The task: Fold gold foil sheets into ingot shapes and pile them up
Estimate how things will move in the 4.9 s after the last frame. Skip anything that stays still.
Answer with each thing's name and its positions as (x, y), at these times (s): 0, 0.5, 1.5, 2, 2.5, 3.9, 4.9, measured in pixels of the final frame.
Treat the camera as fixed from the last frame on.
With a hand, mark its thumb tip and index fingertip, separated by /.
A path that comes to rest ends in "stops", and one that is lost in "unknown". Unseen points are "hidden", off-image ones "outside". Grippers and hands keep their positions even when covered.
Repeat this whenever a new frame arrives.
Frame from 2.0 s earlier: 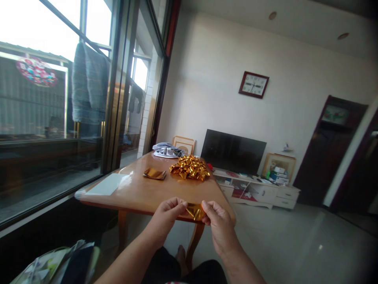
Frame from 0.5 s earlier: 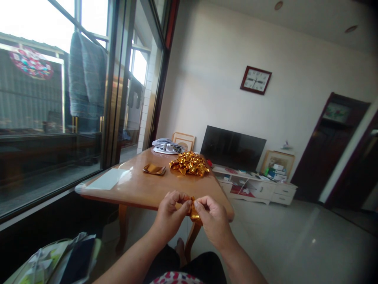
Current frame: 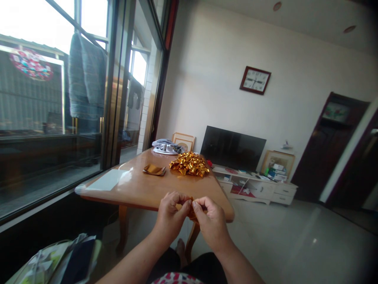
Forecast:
gold foil sheet ingot: (192, 210) (192, 210) (193, 220) (193, 221) (183, 210) (158, 208) (160, 203)
left hand: (190, 202)/(189, 205) (191, 202)/(190, 206) (191, 204)/(192, 205) (190, 203)/(189, 208) (180, 195)/(179, 202) (149, 196)/(146, 206) (148, 198)/(148, 202)
right hand: (195, 203)/(193, 209) (195, 204)/(193, 209) (195, 205)/(194, 211) (194, 206)/(193, 211) (189, 206)/(189, 214) (171, 207)/(166, 208) (173, 200)/(171, 201)

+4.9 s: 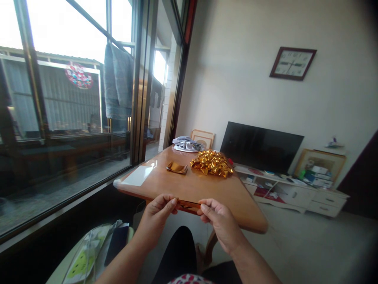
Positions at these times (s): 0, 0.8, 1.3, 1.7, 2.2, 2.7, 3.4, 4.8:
gold foil sheet ingot: (189, 207) (194, 207) (201, 207) (204, 203) (204, 204) (203, 206) (203, 208) (202, 210)
left hand: (178, 201)/(178, 204) (185, 204)/(184, 207) (194, 215)/(195, 212) (195, 209)/(193, 205) (198, 209)/(197, 199) (197, 211)/(199, 202) (198, 212)/(200, 203) (197, 215)/(200, 210)
right hand: (203, 204)/(199, 205) (206, 209)/(205, 204) (210, 208)/(206, 202) (213, 208)/(209, 200) (212, 211)/(208, 199) (212, 212)/(208, 201) (211, 212)/(208, 201) (212, 215)/(206, 209)

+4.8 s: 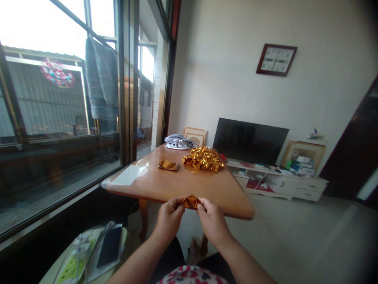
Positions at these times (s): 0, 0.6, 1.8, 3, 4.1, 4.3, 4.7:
gold foil sheet ingot: (191, 203) (191, 204) (194, 207) (199, 211) (196, 208) stops
left hand: (185, 207)/(189, 203) (186, 208)/(189, 208) (187, 207)/(190, 208) (202, 221)/(200, 206) (190, 211)/(193, 213) stops
right hand: (200, 206)/(194, 201) (199, 207)/(198, 212) (202, 208)/(200, 210) (209, 208)/(208, 213) (204, 211)/(202, 211) stops

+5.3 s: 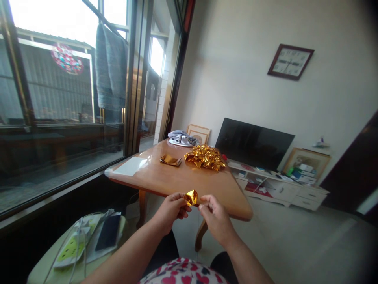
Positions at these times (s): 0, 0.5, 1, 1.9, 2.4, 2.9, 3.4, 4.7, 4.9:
gold foil sheet ingot: (192, 198) (194, 200) (197, 203) (197, 206) (196, 206) (196, 206) (197, 206) (197, 212) (198, 214)
left hand: (187, 203)/(189, 201) (194, 208)/(196, 202) (198, 211)/(197, 207) (189, 211)/(189, 213) (192, 210)/(188, 212) (193, 210)/(191, 213) (192, 211)/(189, 214) (192, 207)/(188, 213) (192, 208)/(189, 213)
right hand: (202, 206)/(200, 202) (201, 204)/(201, 213) (202, 209)/(204, 216) (203, 211)/(206, 218) (203, 211)/(204, 217) (202, 212)/(204, 217) (204, 212)/(205, 217) (205, 210)/(207, 216) (206, 210)/(207, 215)

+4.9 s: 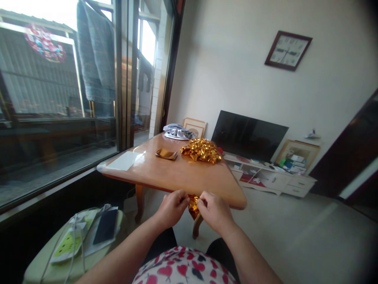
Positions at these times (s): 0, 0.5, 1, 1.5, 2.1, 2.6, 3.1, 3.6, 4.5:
gold foil sheet ingot: (194, 205) (194, 205) (189, 194) (191, 197) (189, 197) (189, 196) (189, 197) (189, 199) (191, 200)
left hand: (188, 200)/(185, 205) (190, 198)/(185, 204) (185, 194)/(183, 199) (185, 199)/(192, 195) (185, 202)/(190, 197) (192, 200)/(193, 194) (192, 201)/(194, 198) (186, 199)/(192, 200) (195, 207)/(192, 197)

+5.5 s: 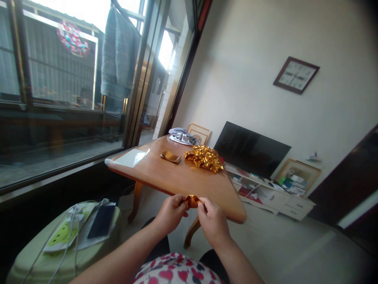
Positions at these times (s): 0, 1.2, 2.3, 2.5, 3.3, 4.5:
gold foil sheet ingot: (192, 201) (192, 204) (195, 207) (195, 206) (194, 204) (198, 189)
left hand: (188, 205)/(192, 206) (185, 208)/(195, 200) (199, 221)/(197, 197) (199, 216)/(198, 201) (197, 214)/(196, 198) (195, 194)/(195, 186)
right hand: (203, 205)/(196, 203) (200, 208)/(194, 197) (205, 202)/(202, 207) (205, 200)/(203, 207) (206, 209)/(203, 206) (209, 189)/(210, 198)

